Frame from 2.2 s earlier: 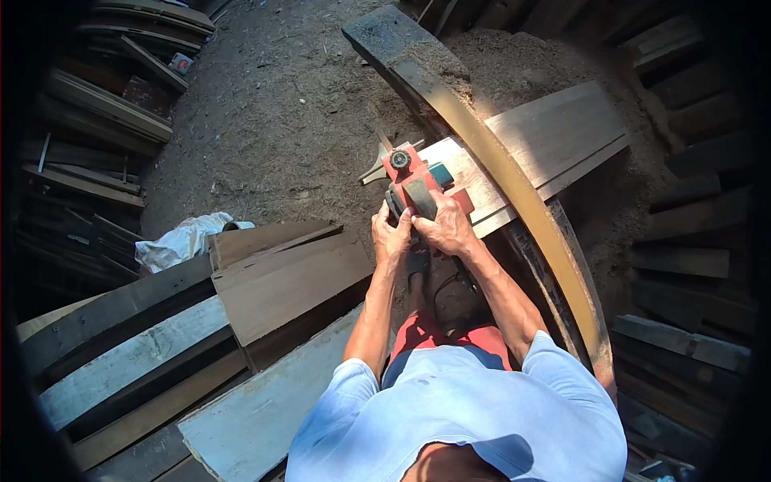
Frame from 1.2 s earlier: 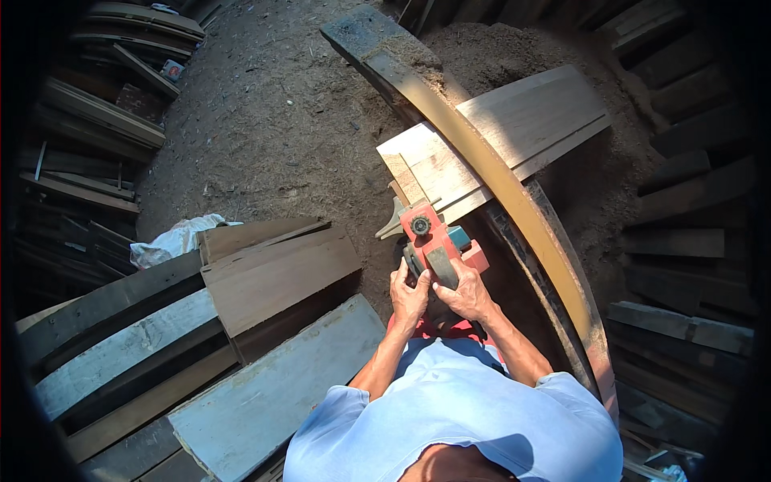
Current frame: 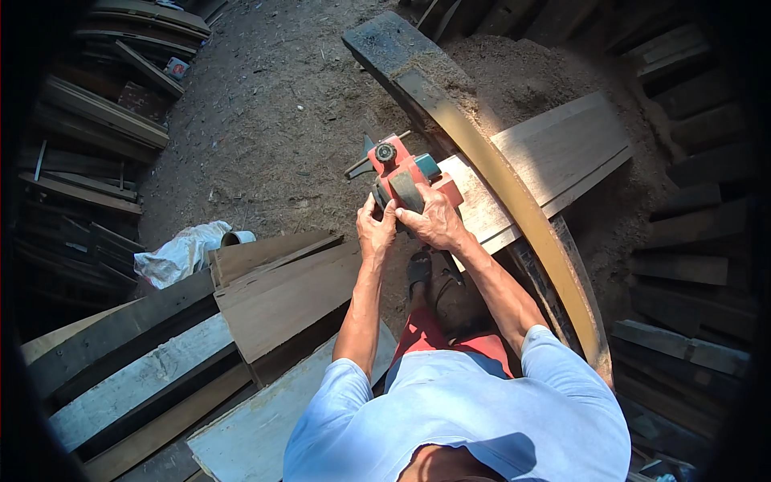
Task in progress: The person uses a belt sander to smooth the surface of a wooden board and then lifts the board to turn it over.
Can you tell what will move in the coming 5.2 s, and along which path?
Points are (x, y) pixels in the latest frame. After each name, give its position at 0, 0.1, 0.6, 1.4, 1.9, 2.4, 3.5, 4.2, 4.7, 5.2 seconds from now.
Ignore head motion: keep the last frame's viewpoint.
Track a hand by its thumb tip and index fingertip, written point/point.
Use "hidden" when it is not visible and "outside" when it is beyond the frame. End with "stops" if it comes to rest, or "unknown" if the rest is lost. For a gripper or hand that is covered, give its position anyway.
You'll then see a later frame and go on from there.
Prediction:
red electric planer: (406, 177) (409, 187) (432, 278) (463, 279) (453, 264) (433, 224) (453, 275) (451, 261) (431, 220) (392, 172)
left hand: (394, 202)/(384, 191) (397, 211)/(382, 198) (421, 305)/(404, 287) (454, 306)/(428, 286) (444, 287)/(425, 269) (424, 249)/(405, 233) (442, 299)/(419, 278) (439, 283)/(421, 264) (421, 243)/(403, 227) (382, 198)/(368, 185)
right hand: (401, 215)/(405, 196) (401, 226)/(408, 209) (432, 326)/(438, 303) (463, 322)/(467, 305) (452, 302)/(460, 288) (430, 261)/(434, 241) (448, 318)/(455, 300) (446, 300)/(454, 285) (424, 256)/(432, 239) (381, 208)/(392, 190)

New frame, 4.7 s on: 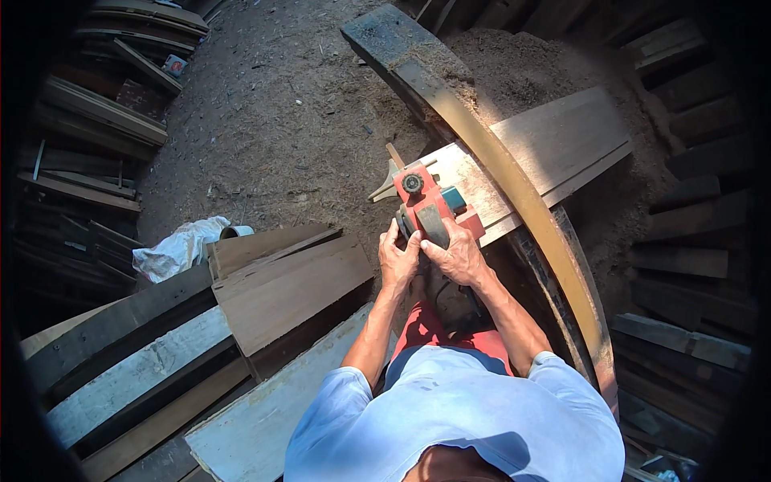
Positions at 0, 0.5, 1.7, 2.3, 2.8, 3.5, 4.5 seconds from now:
red electric planer: (430, 208) (391, 161) (434, 285) (459, 263) (438, 225) (384, 205) (401, 247)
left hand: (421, 233)/(402, 217) (381, 187)/(367, 175) (383, 281)/(363, 271) (451, 292)/(426, 272) (430, 252)/(410, 238) (369, 234)/(359, 225) (396, 277)/(376, 265)
right hand: (424, 244)/(432, 227) (380, 196)/(390, 178) (428, 315)/(433, 299) (457, 301)/(461, 283) (435, 262)/(443, 248) (379, 243)/(390, 224) (394, 287)/(400, 268)

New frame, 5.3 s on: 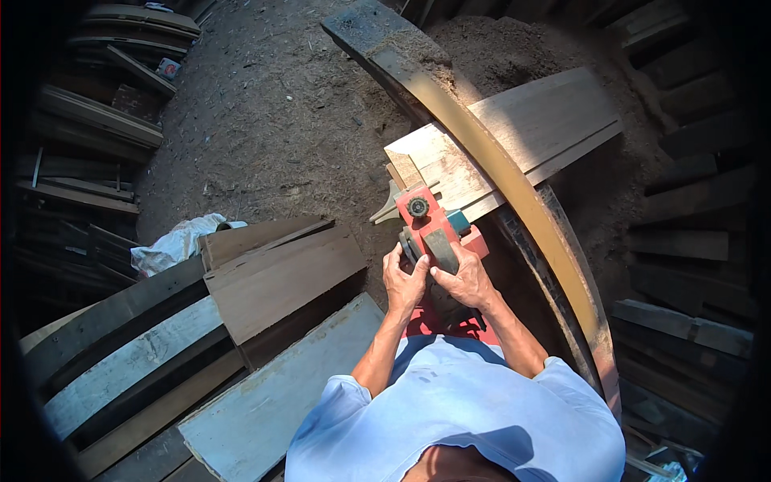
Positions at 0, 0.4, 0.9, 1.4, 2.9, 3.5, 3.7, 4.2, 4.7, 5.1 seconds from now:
red electric planer: (435, 230) (423, 209) (407, 181) (379, 149) (468, 283) (506, 331) (503, 335) (496, 313) (490, 324) (490, 349)
light wooden panel board: (506, 141) (506, 141) (506, 141) (506, 141) (506, 128) (503, 118) stops
left hand: (427, 256)/(405, 243) (416, 236)/(393, 223) (401, 210)/(380, 199) (372, 180)/(357, 174) (409, 178)/(411, 190) (373, 142)/(377, 147) (365, 174)/(368, 180) (440, 139)/(436, 121) (450, 159)/(460, 129) (445, 152)/(446, 126)
right hand: (436, 271)/(438, 250) (422, 247)/(426, 229) (406, 218)/(409, 197) (373, 187)/(382, 170) (455, 295)/(464, 285) (499, 327)/(506, 322) (499, 332)/(506, 326) (486, 314)/(493, 312) (474, 324)/(485, 321) (484, 346)/(489, 352)

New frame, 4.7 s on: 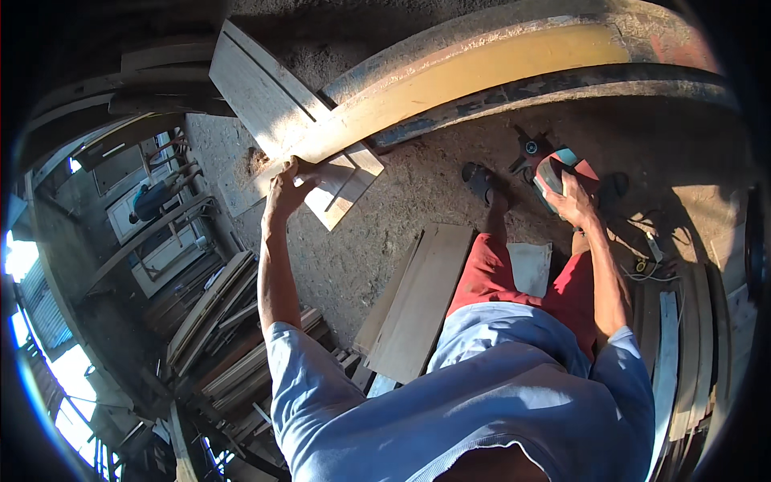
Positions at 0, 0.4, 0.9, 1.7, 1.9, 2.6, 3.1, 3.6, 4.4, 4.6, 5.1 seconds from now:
red electric planer: (557, 176) (616, 173) (652, 173) (636, 162) (637, 153) stops
light wooden panel board: (293, 123) (293, 123) (293, 123) (293, 123) (293, 123) (303, 99) (299, 101) (304, 110) (353, 137) (398, 136) (414, 130)
left hand: (317, 180)/(298, 159) (316, 179)/(296, 170) (311, 177)/(297, 157) (313, 181)/(292, 158) (323, 181)/(298, 159) (320, 171)/(317, 182) (320, 179)/(317, 179) (332, 188)/(342, 189) (407, 211)/(425, 209) (470, 218)/(477, 211) (366, 167)/(378, 159)
right hand: (547, 193)/(563, 169) (611, 177)/(627, 172) (647, 166)/(653, 169) (619, 178)/(624, 176) (597, 169)/(598, 160) (545, 86)/(538, 19) (557, 93)/(543, 38) (489, 164)/(505, 150) (519, 173)/(523, 174) (577, 181)/(579, 183) (579, 186)/(579, 183)

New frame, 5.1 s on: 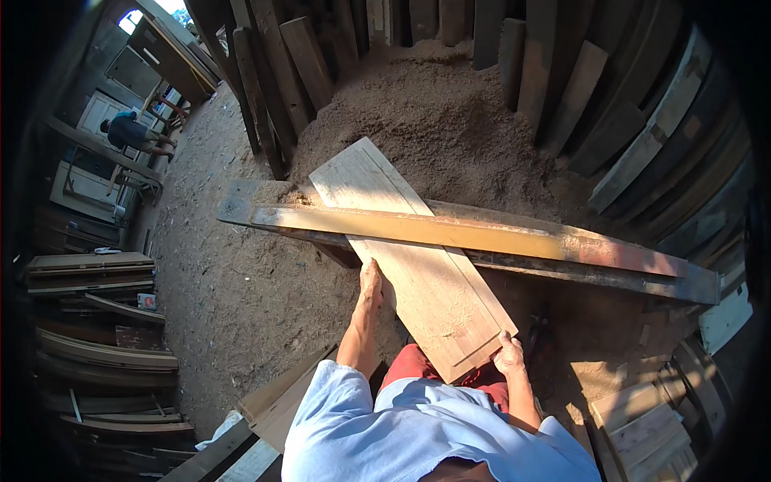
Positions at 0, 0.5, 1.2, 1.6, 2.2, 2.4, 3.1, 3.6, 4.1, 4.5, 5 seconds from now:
light wooden panel board: (408, 258) (462, 297) (474, 331) (439, 294) (428, 242) (425, 240) (451, 251) (402, 206) (385, 219) (382, 236) (367, 236)
left hand: (359, 264)/(364, 264) (431, 312)/(441, 308) (402, 326)/(404, 319) (325, 285)/(327, 287) (288, 208)/(297, 219) (286, 204)/(294, 218) (326, 256)/(336, 249) (329, 239)/(332, 224) (370, 245)/(351, 230) (320, 255)/(335, 235) (301, 273)/(313, 249)
right hand: (497, 331)/(495, 332) (571, 364)/(562, 366) (599, 357)/(594, 360) (581, 321)/(573, 311) (567, 280)/(560, 278) (569, 280)/(560, 280) (578, 321)/(569, 286) (546, 355)/(552, 289) (532, 348)/(542, 295) (529, 314)/(531, 271) (521, 287)/(517, 257)

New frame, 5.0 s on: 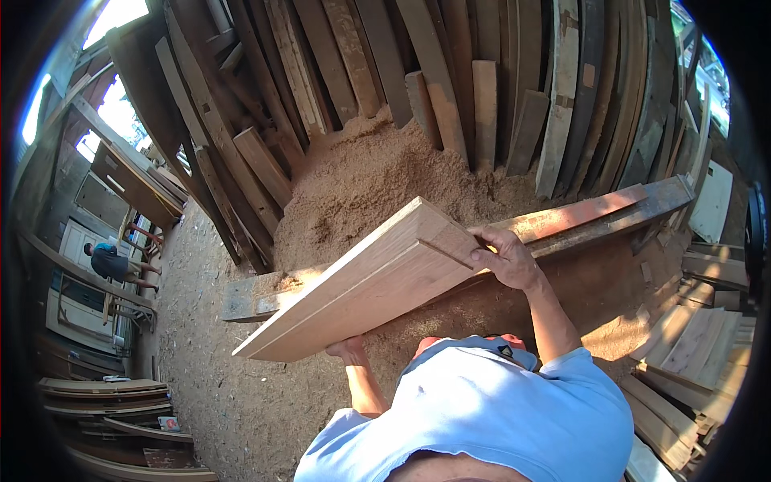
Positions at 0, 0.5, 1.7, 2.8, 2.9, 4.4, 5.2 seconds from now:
light wooden panel board: (359, 287) (357, 326) (370, 335) (267, 281) (265, 273) (313, 288) (312, 279)
left hand: (316, 337)/(320, 314) (310, 340)/(318, 334) (316, 345)/(320, 350) (262, 334)/(268, 303) (263, 330)/(268, 300) (256, 317)/(259, 308) (264, 298)/(271, 287)
right hand: (469, 255)/(459, 238) (456, 267)/(447, 245) (458, 270)/(459, 213) (482, 237)/(464, 244) (479, 238)/(465, 243) (484, 230)/(477, 234) (482, 225)/(473, 234)

